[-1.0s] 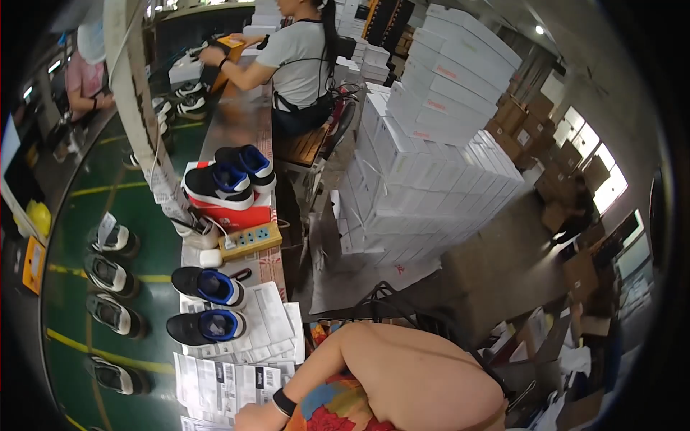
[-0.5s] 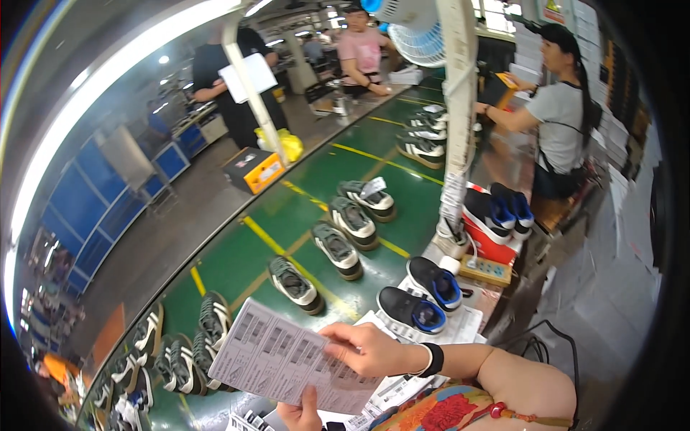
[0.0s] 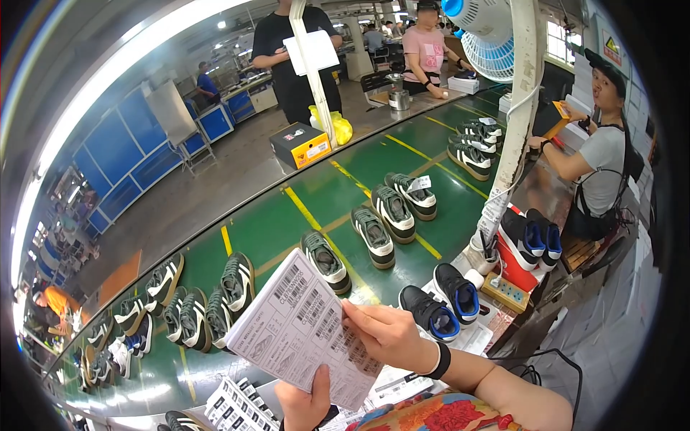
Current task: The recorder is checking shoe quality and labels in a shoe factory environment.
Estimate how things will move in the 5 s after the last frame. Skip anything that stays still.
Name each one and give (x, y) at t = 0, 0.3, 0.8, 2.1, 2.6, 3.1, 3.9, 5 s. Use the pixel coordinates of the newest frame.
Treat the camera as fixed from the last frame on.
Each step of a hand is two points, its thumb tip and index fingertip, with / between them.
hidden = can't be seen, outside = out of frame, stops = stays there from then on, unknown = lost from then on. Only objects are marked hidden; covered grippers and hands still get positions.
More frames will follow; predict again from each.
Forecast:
white barcode label sheet: (303, 330) (313, 332) (289, 332) (312, 346) (313, 347) (305, 402) stops
small white label: hidden hidden hidden hidden hidden (351, 317) (322, 353) (411, 199)
left hand: (322, 369)/(318, 359) (335, 373)/(328, 365) (329, 373)/(325, 367) (308, 379)/(285, 349) (324, 381)/(298, 350) (297, 400)/(278, 390) (314, 364)/(315, 348) (326, 386)/(297, 357)
right hand: (347, 324)/(342, 303) (349, 322)/(345, 294) (333, 333)/(329, 302) (339, 339)/(331, 319) (306, 356)/(306, 344) (365, 306)/(363, 304) (336, 340)/(340, 335) (413, 202)/(417, 193)

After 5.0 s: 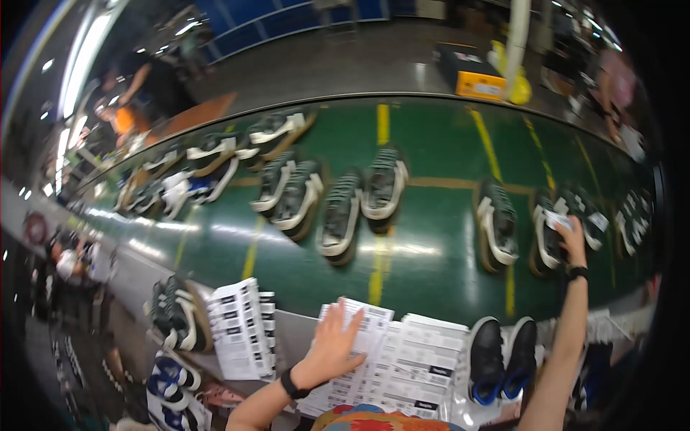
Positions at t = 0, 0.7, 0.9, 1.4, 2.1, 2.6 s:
dark green sneaker with white stripes: (385, 186) (391, 188) (402, 231) (415, 278) (451, 203) (451, 203)
dark green sneaker with white stripes: (341, 218) (341, 218) (341, 218) (341, 218) (350, 214) (370, 297)
left hand: (365, 353)/(360, 308) (394, 235)/(391, 222) (413, 289)/(408, 278) (415, 351)/(421, 330) (350, 260)/(340, 247) (379, 374)/(358, 355)
right hand: (558, 225)/(563, 217) (486, 228)/(491, 201) (433, 261)/(433, 233) (423, 260)/(419, 259) (439, 200)/(442, 189) (384, 308)/(379, 287)

